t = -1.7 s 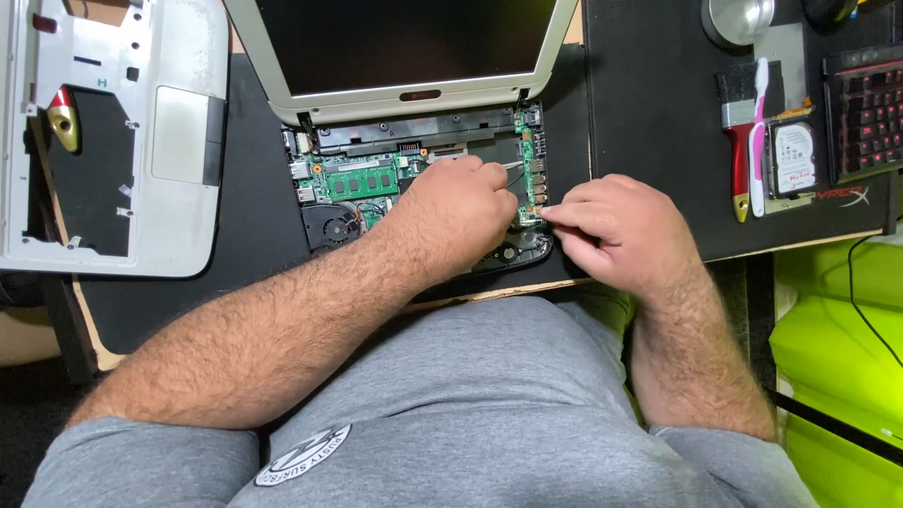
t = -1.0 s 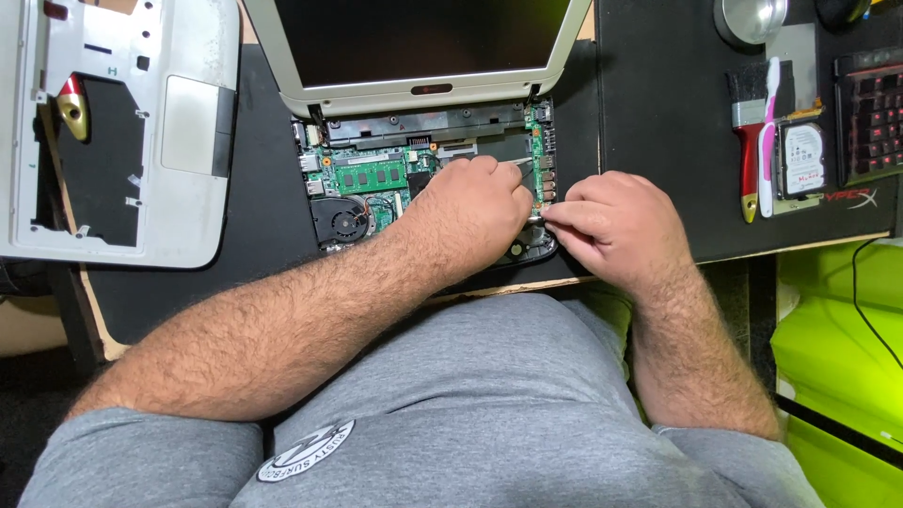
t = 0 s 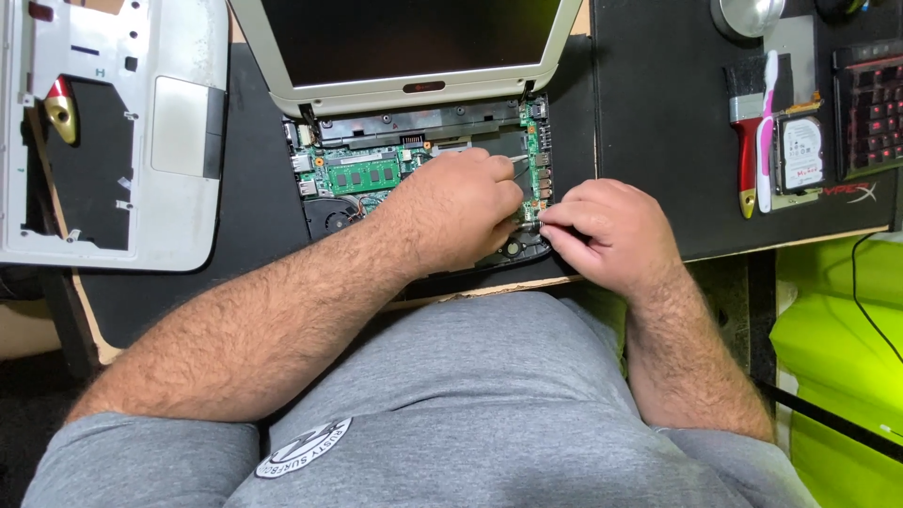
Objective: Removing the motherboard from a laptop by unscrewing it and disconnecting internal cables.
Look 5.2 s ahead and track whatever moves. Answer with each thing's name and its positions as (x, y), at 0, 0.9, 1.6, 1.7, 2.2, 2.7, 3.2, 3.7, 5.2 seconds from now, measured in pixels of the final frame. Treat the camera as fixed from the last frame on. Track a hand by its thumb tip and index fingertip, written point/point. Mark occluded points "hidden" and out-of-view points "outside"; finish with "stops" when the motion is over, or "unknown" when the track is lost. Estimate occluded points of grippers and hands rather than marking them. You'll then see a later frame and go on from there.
orange-handled screwdriver: hidden (559, 205) (552, 196) (553, 196) (545, 206) (542, 194) (541, 197) (545, 198) (543, 213)
right hand: (544, 222)/(543, 218) (524, 224)/(533, 222) (527, 223)/(534, 225) (526, 224)/(535, 226) (526, 226)/(530, 226) (527, 225)/(530, 222) (522, 225)/(528, 225) (527, 225)/(533, 227) (527, 224)/(519, 225)

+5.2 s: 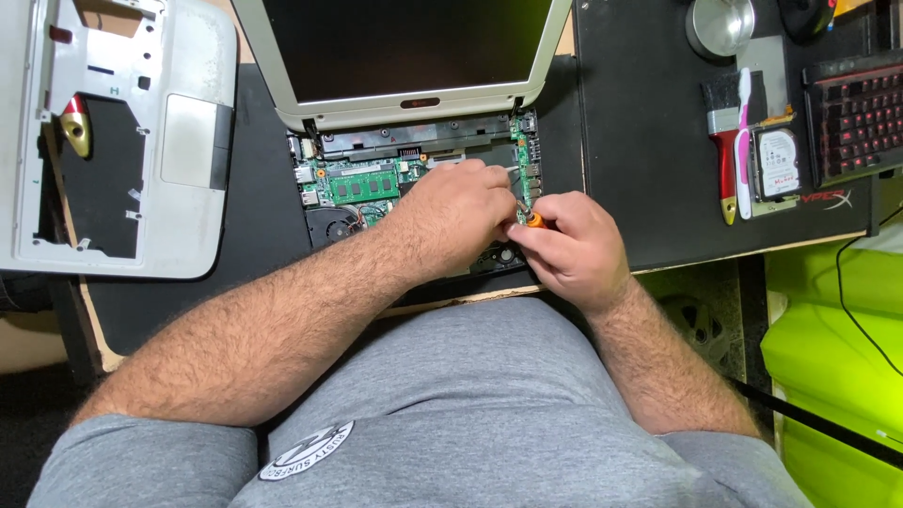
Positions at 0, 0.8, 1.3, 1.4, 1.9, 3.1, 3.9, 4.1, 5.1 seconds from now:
orange-handled screwdriver: (535, 220) (556, 208) (541, 206) (541, 204) (539, 187) (495, 186) (486, 193) (484, 188) (499, 153)
tiny screw: hidden hidden hidden hidden hidden (540, 194) (594, 5) (592, 6) hidden
left hand: (511, 230)/(500, 224) (518, 235)/(509, 222) (538, 206)/(539, 198) (536, 201)/(542, 200) (537, 195)/(545, 166) (529, 195)/(532, 195) (525, 205)/(523, 205) (526, 205)/(522, 202) (516, 175)/(537, 157)
right hand: (520, 231)/(512, 231) (529, 229)/(530, 227) (530, 247)/(531, 243) (530, 243)/(530, 239) (565, 200)/(560, 203) (536, 203)/(536, 200) (601, 7)/(598, 14) (602, 6)/(597, 17) (541, 205)/(541, 143)

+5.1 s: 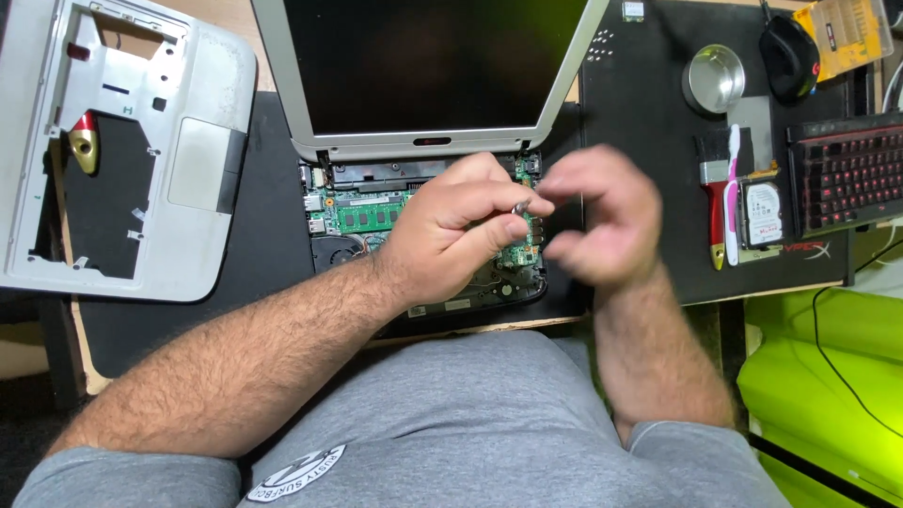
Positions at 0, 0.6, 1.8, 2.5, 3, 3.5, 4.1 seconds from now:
orange-handled screwdriver: (518, 210) (615, 236) (556, 273) (555, 274) (628, 225) stops
left hand: (527, 223)/(546, 206) (500, 263)/(494, 248) (503, 253)/(490, 247) (502, 252)/(494, 248) (497, 254)/(494, 247) (487, 255)/(483, 256) (494, 260)/(487, 252)
right hand: (546, 250)/(548, 190) (598, 237)/(608, 230) (526, 258)/(525, 253) (525, 258)/(525, 253) (606, 227)/(616, 218) (785, 84)/(827, 41) (779, 88)/(800, 46)

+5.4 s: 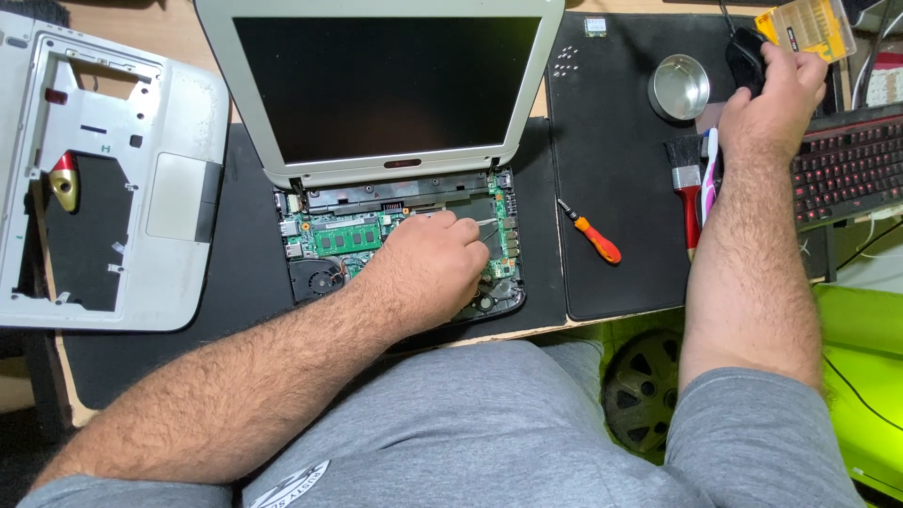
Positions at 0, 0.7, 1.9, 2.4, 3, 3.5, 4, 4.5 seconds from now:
left hand: (472, 268)/(466, 266) (466, 267)/(463, 258) (484, 262)/(483, 250) (495, 271)/(489, 263) (499, 279)/(501, 284) (508, 285)/(512, 284) (502, 292)/(509, 285) (494, 298)/(495, 289)
right hand: (748, 92)/(764, 51) (502, 276)/(501, 255) (500, 285)/(499, 271) (508, 284)/(519, 231) (518, 283)/(519, 278) (517, 286)/(517, 281) (517, 287)/(515, 282) (514, 290)/(512, 287)

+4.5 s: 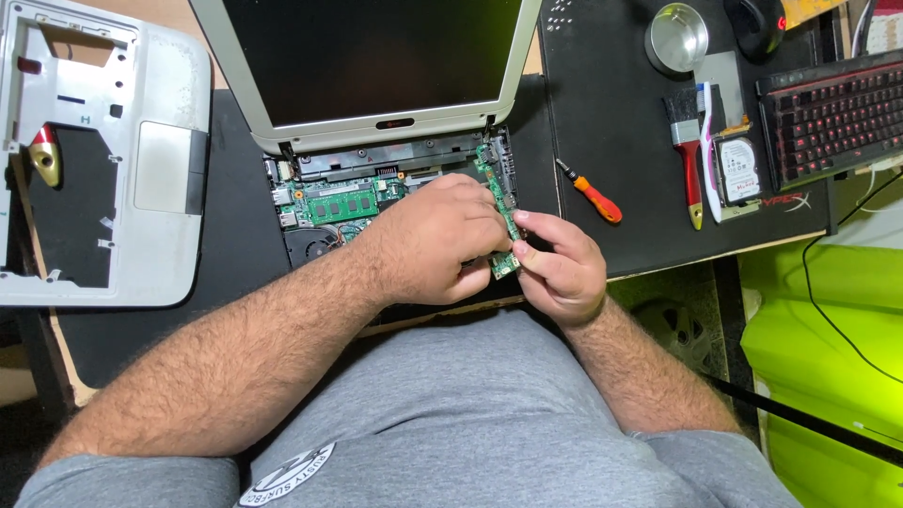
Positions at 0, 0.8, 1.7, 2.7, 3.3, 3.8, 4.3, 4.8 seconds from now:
narrow green port circuit board: (501, 203) (496, 203) (504, 205) (536, 196) (563, 194) (751, 154) (800, 153) (780, 124)
pink and white toothbrush: (707, 152) (707, 152) (707, 152) (707, 152) (707, 152) (707, 152) (707, 152) (704, 129)
left hand: (492, 260)/(492, 252) (492, 252)/(495, 242) (498, 258)/(497, 252) (519, 279)/(525, 231) (508, 285)/(501, 250) (507, 273)/(499, 251) (500, 274)/(492, 254) (502, 263)/(494, 251)
right hand: (512, 252)/(510, 249) (512, 249)/(507, 254) (513, 254)/(511, 255) (525, 258)/(534, 253) (515, 265)/(510, 242) (652, 219)/(655, 197) (734, 213)/(731, 186) (676, 173)/(695, 145)

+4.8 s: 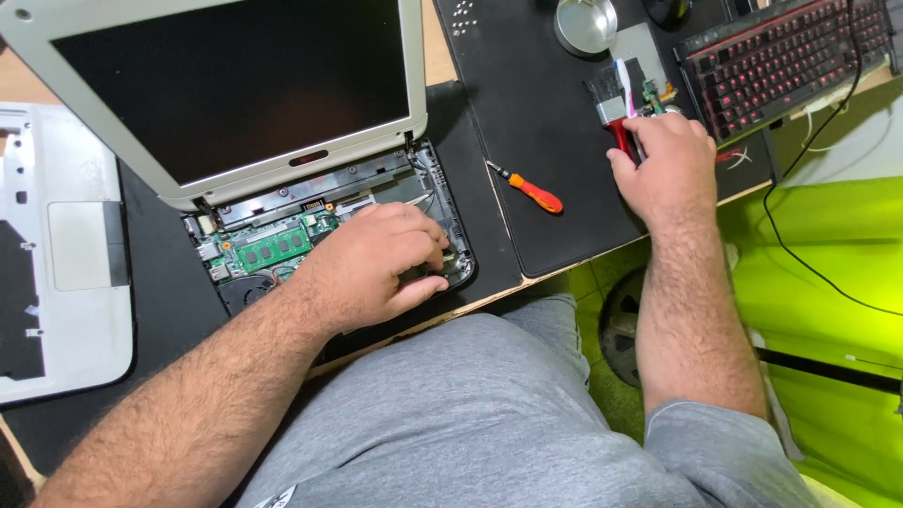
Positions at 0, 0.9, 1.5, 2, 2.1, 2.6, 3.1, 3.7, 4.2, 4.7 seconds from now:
red-handled paintbrush with black bristles: (617, 124) (588, 121) (468, 145) (490, 152) (491, 152) (467, 115) (436, 144) (433, 145) (434, 142) (433, 137)
pink and white toothbrush: (629, 107) (604, 133) (451, 100) (525, 111) (529, 124) (508, 85) (468, 118) (451, 120) (451, 117) (475, 107)
left hand: (444, 279)/(435, 268) (444, 283)/(434, 273) (445, 292)/(434, 275) (444, 290)/(434, 276) (444, 283)/(432, 271) (448, 292)/(436, 276) stops
right hand: (613, 154)/(625, 124) (588, 145)/(595, 128) (462, 125)/(456, 116) (514, 171)/(526, 155) (525, 178)/(530, 169) (485, 144)/(497, 137) (463, 139)/(447, 126) (445, 166)/(445, 158) (455, 173)/(444, 147) (462, 137)/(452, 117)

